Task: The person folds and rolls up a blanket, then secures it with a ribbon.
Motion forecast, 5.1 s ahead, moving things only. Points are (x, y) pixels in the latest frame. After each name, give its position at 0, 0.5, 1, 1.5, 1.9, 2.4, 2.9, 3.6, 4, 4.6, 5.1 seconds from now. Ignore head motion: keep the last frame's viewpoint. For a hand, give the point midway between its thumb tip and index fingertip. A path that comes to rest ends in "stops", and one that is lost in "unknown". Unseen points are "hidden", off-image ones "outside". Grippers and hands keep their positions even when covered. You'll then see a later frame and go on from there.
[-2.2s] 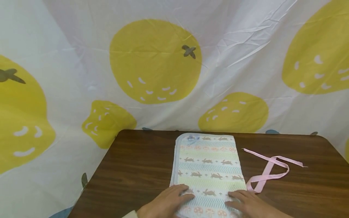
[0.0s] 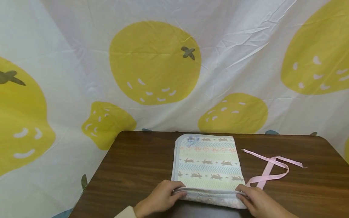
left hand: (188, 189) (187, 181) (186, 181) (186, 180) (191, 185) (192, 189) (191, 185) (191, 181) (189, 178) (188, 169) (186, 167)
right hand: (234, 190) (233, 183) (232, 181) (232, 181) (230, 182) (224, 192) (230, 189) (230, 186) (230, 184) (230, 176) (229, 175)

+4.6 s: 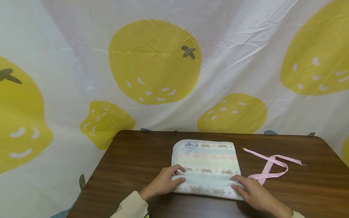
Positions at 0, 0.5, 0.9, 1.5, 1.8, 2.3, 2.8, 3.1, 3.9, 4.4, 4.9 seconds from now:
left hand: (187, 172) (185, 170) (185, 170) (185, 170) (185, 170) (187, 171) (187, 180) (186, 178) (185, 174) (186, 170) (183, 166)
right hand: (230, 180) (228, 178) (228, 178) (229, 178) (227, 177) (223, 184) (224, 186) (226, 183) (226, 182) (226, 180) (226, 175)

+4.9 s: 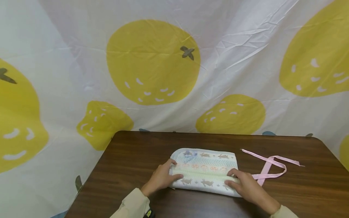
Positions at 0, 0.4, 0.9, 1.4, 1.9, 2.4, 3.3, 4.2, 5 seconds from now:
pastel bunny-patterned blanket: (204, 172) (205, 172) (205, 174) (204, 174) (204, 173) (204, 173) (204, 174) (204, 180) (205, 179)
left hand: (182, 167) (182, 168) (181, 171) (184, 173) (187, 179) (186, 178) (186, 178) (186, 175) (182, 168)
right hand: (225, 176) (225, 177) (224, 178) (224, 181) (223, 185) (225, 183) (225, 183) (223, 178) (225, 176)

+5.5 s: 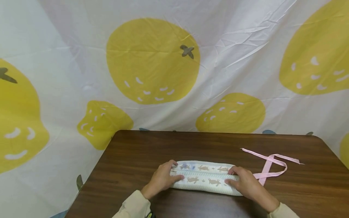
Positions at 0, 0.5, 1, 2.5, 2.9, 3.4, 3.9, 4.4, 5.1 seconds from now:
left hand: (182, 168) (183, 169) (183, 168) (184, 174) (184, 175) (184, 170) (183, 162) (185, 163) (189, 166)
right hand: (226, 175) (225, 175) (225, 175) (226, 179) (226, 179) (224, 172) (223, 166) (221, 167) (220, 172)

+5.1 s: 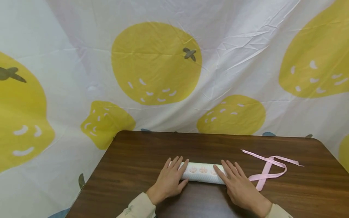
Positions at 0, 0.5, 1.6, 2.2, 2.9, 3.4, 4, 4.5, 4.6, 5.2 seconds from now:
pastel bunny-patterned blanket: (203, 173) (203, 172) (203, 166) (201, 154) (204, 148) (206, 149) (207, 151) stops
left hand: (190, 166) (188, 166) (186, 158) (185, 149) (189, 143) (191, 146) (196, 147) unknown
right hand: (221, 173) (220, 170) (220, 161) (218, 151) (220, 146) (221, 147) (221, 151) (223, 151) (224, 150) (245, 155)

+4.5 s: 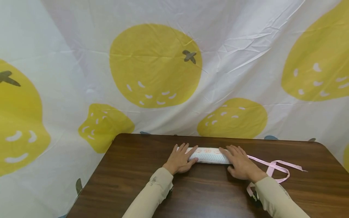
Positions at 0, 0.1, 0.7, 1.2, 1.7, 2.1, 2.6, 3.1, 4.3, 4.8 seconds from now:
pink ribbon: (270, 172) (270, 172) (270, 172) (270, 172) (271, 175) (269, 176) (264, 176) (239, 196) (219, 211) (217, 205)
right hand: (223, 155) (225, 154) (247, 159) (254, 177) (250, 186) (247, 189) (244, 187) (237, 192) (228, 198) (237, 198)

